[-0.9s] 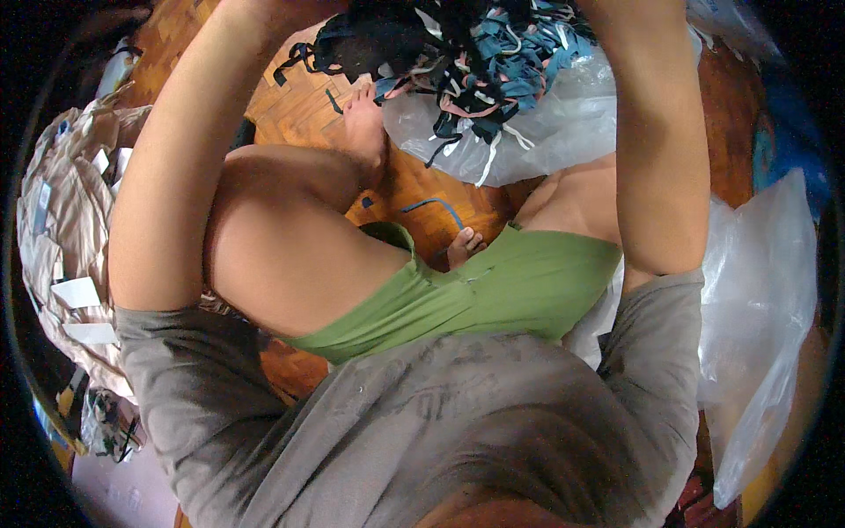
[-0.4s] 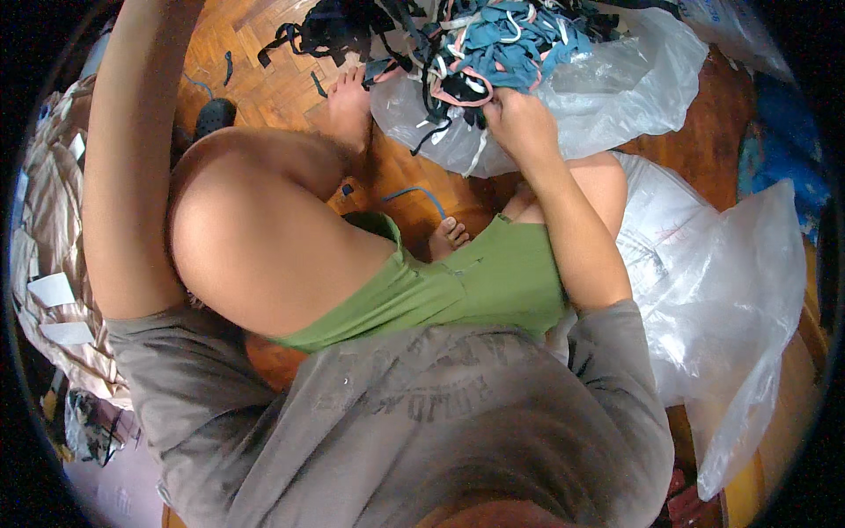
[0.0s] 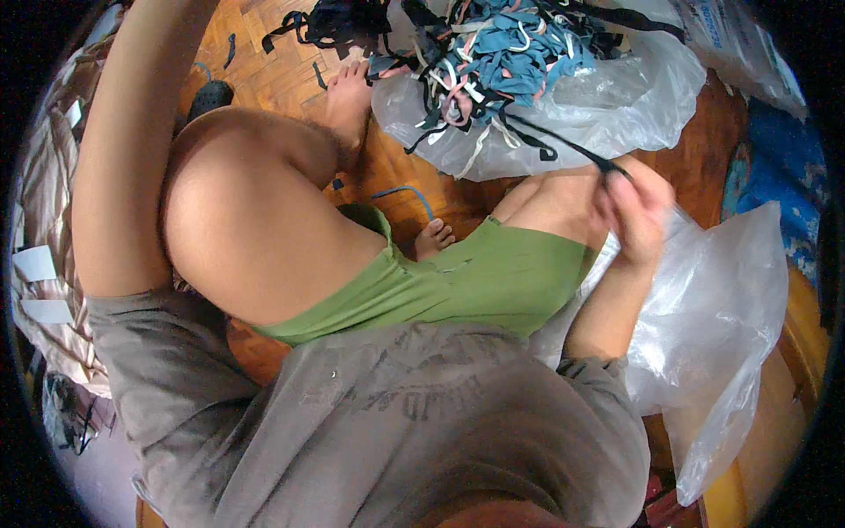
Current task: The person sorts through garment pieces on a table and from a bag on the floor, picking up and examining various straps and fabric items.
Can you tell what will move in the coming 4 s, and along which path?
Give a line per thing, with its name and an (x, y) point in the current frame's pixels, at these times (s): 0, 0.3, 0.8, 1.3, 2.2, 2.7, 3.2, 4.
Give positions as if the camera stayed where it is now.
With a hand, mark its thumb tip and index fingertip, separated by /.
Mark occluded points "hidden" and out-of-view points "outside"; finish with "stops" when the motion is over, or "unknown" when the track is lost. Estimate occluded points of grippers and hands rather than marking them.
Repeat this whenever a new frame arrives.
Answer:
bunch of black straps: (405, 17) (400, 19) (374, 27) (362, 31) hidden hidden outside (267, 32)
long black strap: (581, 149) (666, 222) (551, 103) (527, 126) (592, 101) (768, 274) (648, 45) outside
tangle of blue, pink and white straps: (507, 61) (507, 60) (506, 57) (505, 57) (510, 41) stops
right hand: (610, 179)/(604, 195) (768, 387)/(761, 353) (481, 109)/(488, 100) (505, 113)/(515, 112) (618, 105)/(626, 95) unknown

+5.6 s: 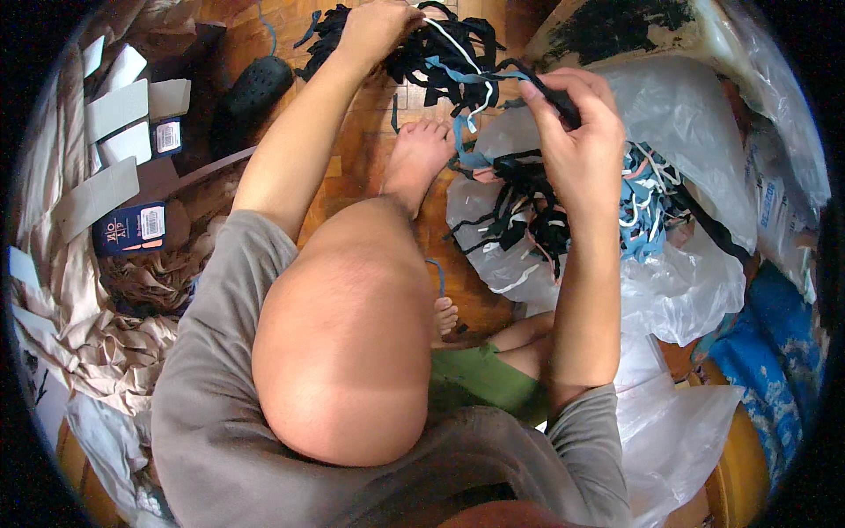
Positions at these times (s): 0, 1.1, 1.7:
bunch of black straps: (409, 50) (372, 25) (372, 25)
long black strap: (554, 99) (700, 274) (619, 289)
white and blue strap pieces: (459, 63) (508, 62) hidden
left hand: (412, 23)/(409, 22) (521, 76)/(516, 82) (570, 55)/(586, 55)
right hand: (527, 91)/(547, 82) (778, 294)/(769, 276) (649, 248)/(632, 252)

